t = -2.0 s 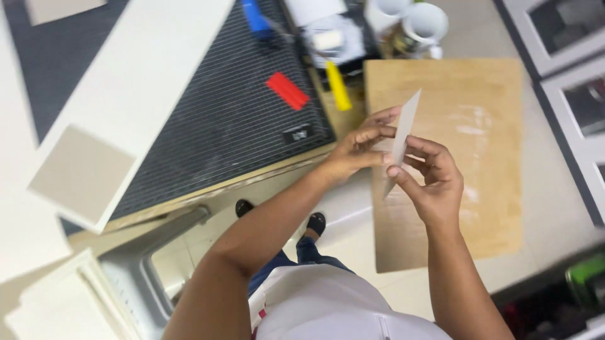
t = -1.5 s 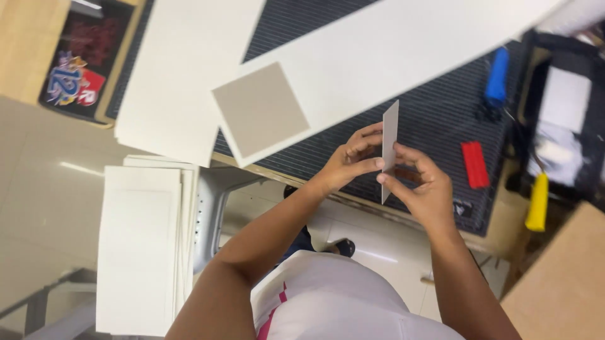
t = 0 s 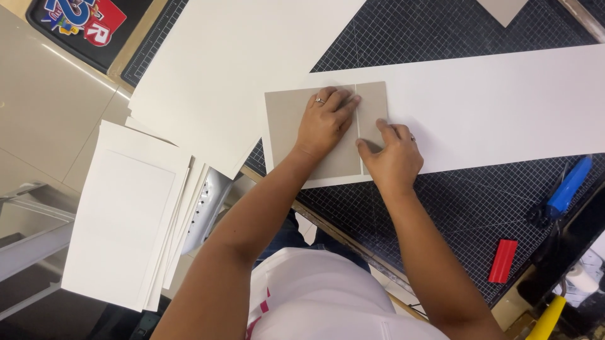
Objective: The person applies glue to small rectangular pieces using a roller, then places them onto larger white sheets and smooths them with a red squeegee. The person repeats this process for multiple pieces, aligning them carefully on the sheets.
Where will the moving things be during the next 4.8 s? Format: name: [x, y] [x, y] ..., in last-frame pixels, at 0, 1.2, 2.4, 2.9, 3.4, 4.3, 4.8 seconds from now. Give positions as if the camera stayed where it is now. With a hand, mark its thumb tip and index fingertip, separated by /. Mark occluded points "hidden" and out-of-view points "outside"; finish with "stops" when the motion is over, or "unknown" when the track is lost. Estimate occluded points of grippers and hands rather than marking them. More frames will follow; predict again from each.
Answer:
left hand: [351, 108]/[358, 99] [351, 109]/[358, 101] [352, 108]/[358, 100] [360, 139]/[362, 111] [360, 141]/[362, 111] [363, 147]/[363, 125] [364, 151]/[364, 124]
right hand: [358, 143]/[378, 123] [359, 145]/[377, 122] [363, 146]/[378, 122] [365, 146]/[378, 122] [366, 146]/[378, 122] [382, 133]/[392, 113] [382, 134]/[391, 114]

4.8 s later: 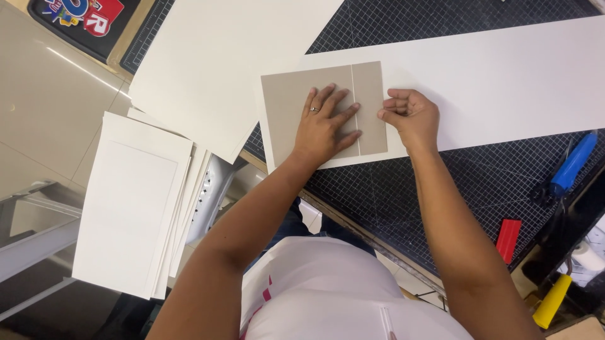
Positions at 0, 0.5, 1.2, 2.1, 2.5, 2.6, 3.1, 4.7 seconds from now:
long white paper sheet: [463, 90] [463, 90] [463, 90] [463, 90] [463, 90] [463, 90] [463, 90] [447, 68]
left hand: [361, 133]/[360, 106] [360, 133]/[359, 107] [362, 136]/[360, 107] [357, 136]/[355, 91] [356, 136]/[354, 83] [358, 147]/[357, 92] [295, 192]/[304, 158] [265, 118]/[260, 116]
right hand: [378, 115]/[386, 94] [379, 115]/[386, 96] [382, 141]/[392, 121] [358, 83]/[347, 73] [359, 87]/[359, 67] [359, 87]/[359, 67] [368, 98]/[377, 67] unknown

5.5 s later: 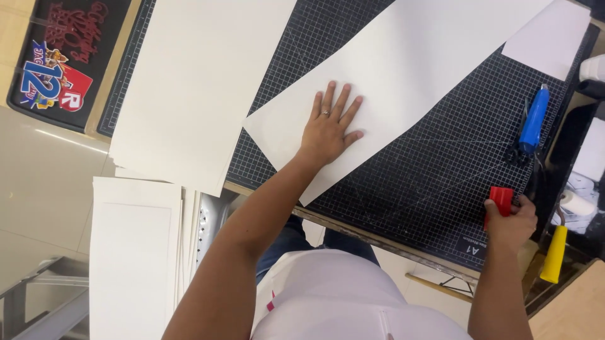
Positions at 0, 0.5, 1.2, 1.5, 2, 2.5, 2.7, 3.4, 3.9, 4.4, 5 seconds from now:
red squeegee: [499, 205] [346, 134] [326, 84] [315, 80] [297, 110] [283, 134] [297, 152] [256, 118] [253, 156] [280, 187] [297, 195]
left hand: [364, 133]/[360, 97] [325, 158]/[310, 125] [295, 188]/[270, 155] [296, 188]/[267, 155] [305, 185]/[267, 136] [304, 186]/[267, 137] [304, 187]/[267, 137] [301, 206]/[306, 178] [316, 213]/[307, 184] [319, 223]/[312, 195] [316, 226]/[311, 201]
right hand: [489, 201]/[515, 200] [358, 147]/[360, 129] [329, 97]/[332, 78] [327, 94]/[327, 73] [318, 122]/[308, 111] [303, 129]/[297, 124] [316, 145]/[309, 142] [278, 114]/[269, 112] [273, 143]/[269, 142] [296, 173]/[294, 170] [319, 184]/[308, 182]

